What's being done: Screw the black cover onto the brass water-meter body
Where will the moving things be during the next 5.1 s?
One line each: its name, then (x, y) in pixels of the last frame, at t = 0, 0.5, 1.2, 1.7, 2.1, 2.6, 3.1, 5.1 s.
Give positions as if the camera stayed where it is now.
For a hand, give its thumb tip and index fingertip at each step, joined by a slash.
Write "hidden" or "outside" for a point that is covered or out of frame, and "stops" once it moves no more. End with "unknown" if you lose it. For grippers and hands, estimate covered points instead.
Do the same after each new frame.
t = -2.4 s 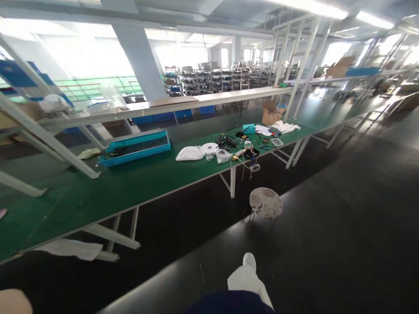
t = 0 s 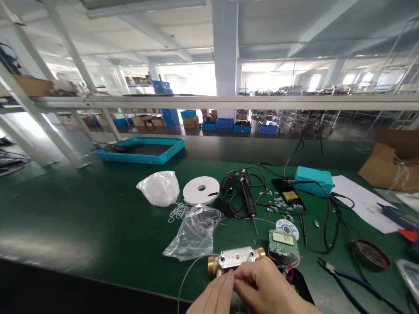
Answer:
black electric screwdriver: (248, 195) (248, 195) (249, 184) (264, 177) (261, 186) (257, 191) (253, 197) (251, 187)
brass water-meter body with cables: (237, 260) (237, 260) (237, 260) (237, 260) (237, 260) (237, 260) (238, 256) (229, 255)
right hand: (234, 284)/(240, 306) (246, 230)/(242, 234) (243, 183)/(248, 182) (254, 168)/(254, 163) (247, 187)/(250, 178) (241, 193)/(244, 186) (231, 203)/(234, 194) (240, 235)/(232, 231)

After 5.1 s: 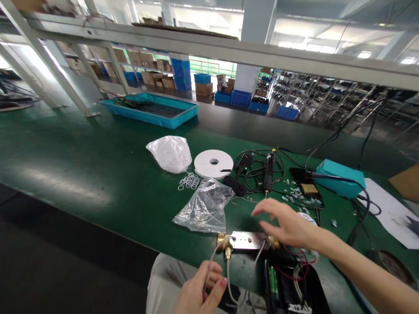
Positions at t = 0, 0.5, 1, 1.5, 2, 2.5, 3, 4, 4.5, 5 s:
black plastic cover: (234, 186) (234, 186) (234, 186) (241, 185) (246, 158) (248, 157) (249, 169) (250, 185) (223, 165) (225, 171)
brass water-meter body with cables: (248, 241) (252, 254) (260, 253) stops
left hand: (224, 277)/(221, 276) outside (235, 187)/(238, 188) (243, 185)/(242, 184) (249, 168)/(246, 159) (261, 146)/(267, 162) (269, 160)/(271, 174) (283, 189)/(274, 171) (238, 152)/(246, 149) (240, 164)/(245, 150)
right hand: (264, 223)/(254, 216) (243, 262)/(242, 258) (345, 250)/(338, 250) (390, 245)/(370, 226) (387, 216)/(360, 196) (346, 208)/(312, 220) (326, 199)/(308, 225) (319, 184)/(291, 195) (355, 216)/(325, 207) (357, 224)/(325, 216)

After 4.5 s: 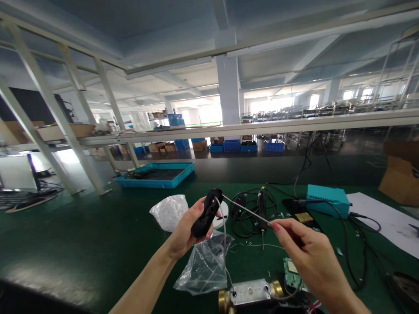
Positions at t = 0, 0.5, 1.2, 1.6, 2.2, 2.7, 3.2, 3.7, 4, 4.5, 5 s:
black plastic cover: (207, 214) (209, 218) (224, 220) (235, 221) (246, 240) (240, 269) (242, 268) (243, 267) (244, 271) (247, 272) (249, 278)
left hand: (205, 204)/(215, 199) (206, 211)/(214, 200) (228, 228)/(229, 210) (242, 232)/(241, 208) (251, 251)/(248, 232) (243, 280)/(243, 259) (237, 270)/(235, 255) (266, 306)/(267, 287) (260, 313)/(263, 292) outside/(254, 289) outside/(255, 293)
right hand: (275, 229)/(270, 228) (272, 234)/(267, 235) (249, 225)/(249, 237) (245, 206)/(244, 210) (254, 170)/(255, 174) (250, 190)/(249, 192) (254, 281)/(251, 270) (251, 280)/(250, 267) (254, 284)/(255, 268) (256, 287)/(256, 271) (260, 292)/(256, 274)

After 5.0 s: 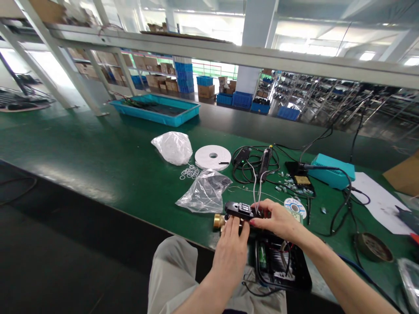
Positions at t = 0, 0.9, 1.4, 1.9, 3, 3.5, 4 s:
left hand: (239, 236)/(246, 221) (239, 239)/(245, 223) (223, 230)/(228, 220) (226, 226)/(232, 209) (236, 220)/(240, 210) stops
right hand: (252, 222)/(250, 209) (255, 227)/(252, 214) (255, 225)/(250, 214) (255, 225)/(250, 214) (239, 181)/(241, 176) (254, 186)/(257, 187) (252, 217)/(251, 221)

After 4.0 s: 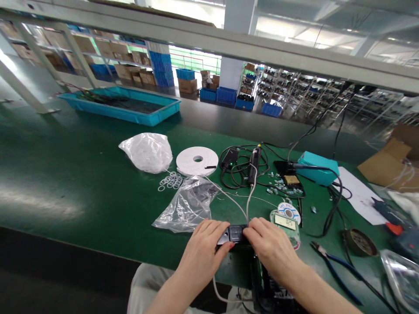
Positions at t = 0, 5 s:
right hand: (248, 236)/(247, 241) (291, 187)/(292, 191)

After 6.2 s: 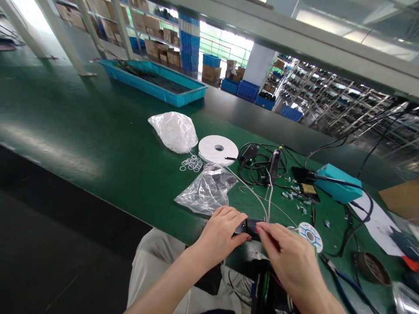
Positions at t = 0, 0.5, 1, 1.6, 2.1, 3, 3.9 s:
black electric screwdriver: (273, 166) (290, 159) (310, 152) (362, 193) (354, 198) (343, 194) (341, 184)
brass water-meter body with cables: (249, 233) (256, 229) (257, 231) (259, 234) stops

